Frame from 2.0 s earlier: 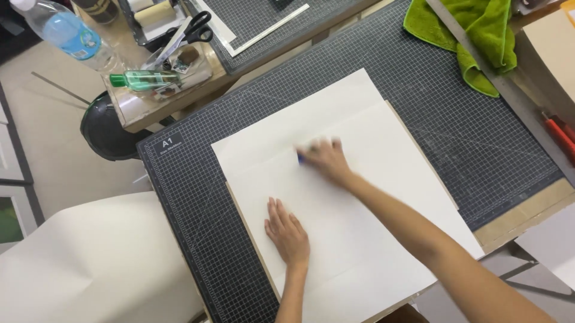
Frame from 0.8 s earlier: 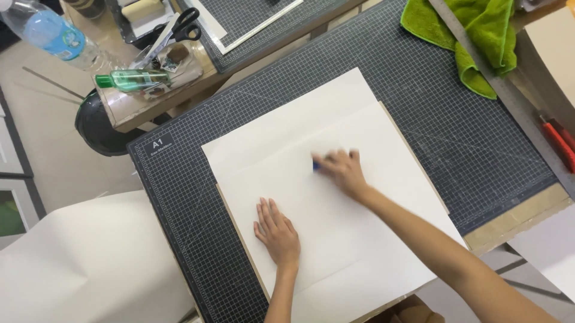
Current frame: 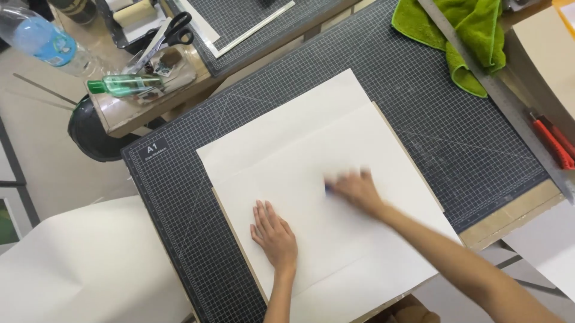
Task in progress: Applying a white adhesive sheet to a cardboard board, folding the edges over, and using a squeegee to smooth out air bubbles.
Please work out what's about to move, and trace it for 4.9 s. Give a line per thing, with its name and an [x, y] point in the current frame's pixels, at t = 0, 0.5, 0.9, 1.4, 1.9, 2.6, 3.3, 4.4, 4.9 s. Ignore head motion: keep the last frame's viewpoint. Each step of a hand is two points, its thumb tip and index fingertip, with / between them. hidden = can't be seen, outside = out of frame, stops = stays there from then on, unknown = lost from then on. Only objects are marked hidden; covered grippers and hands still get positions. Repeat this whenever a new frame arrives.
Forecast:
blue and black squeegee: [340, 185] [382, 195] [251, 169] [294, 248] [334, 258] [393, 181] [426, 202] [340, 98] [402, 246]
cardboard board covered with white sheet: [326, 212] [326, 212] [326, 212] [326, 212] [326, 212] [326, 212] [326, 212] [326, 212] [327, 198]
left hand: [278, 218]/[267, 202] [279, 220]/[267, 202] [277, 220]/[265, 205] [274, 227]/[263, 209] [292, 231]/[287, 212] [374, 205]/[362, 184] [377, 203]/[364, 180] [362, 207]/[349, 189] [410, 192]/[418, 166]
right hand: [340, 190]/[328, 182] [387, 192]/[372, 186] [251, 169]/[242, 154] [294, 244]/[288, 232] [339, 255]/[336, 239] [388, 183]/[378, 182] [418, 199]/[405, 198] [337, 106]/[334, 99] [400, 253]/[400, 238]

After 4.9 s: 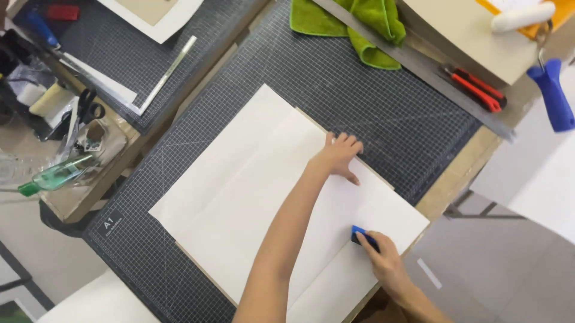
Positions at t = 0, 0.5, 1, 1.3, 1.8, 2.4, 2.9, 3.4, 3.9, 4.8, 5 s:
blue and black squeegee: [365, 239] [356, 237] [352, 225] [333, 208] [281, 166] [287, 164] [279, 139] [267, 129] [274, 135] [328, 185] [267, 140]
cardboard board covered with white sheet: [285, 215] [276, 221] [274, 220] [274, 218] [276, 214] [272, 219] stops
left hand: [357, 185]/[358, 156] [340, 184]/[347, 160] [338, 184]/[347, 165] [339, 183]/[349, 163] [339, 181]/[346, 161] [336, 179]/[343, 148] [256, 185]/[236, 174] stops
right hand: [365, 246]/[361, 232] [357, 245]/[347, 228] [345, 227]/[343, 215] [327, 213]/[325, 201] [279, 173]/[273, 160] [294, 167]/[286, 161] [269, 151]/[271, 140] [259, 145]/[260, 132] [266, 148]/[265, 134] [321, 190]/[318, 186] [261, 150]/[259, 140]

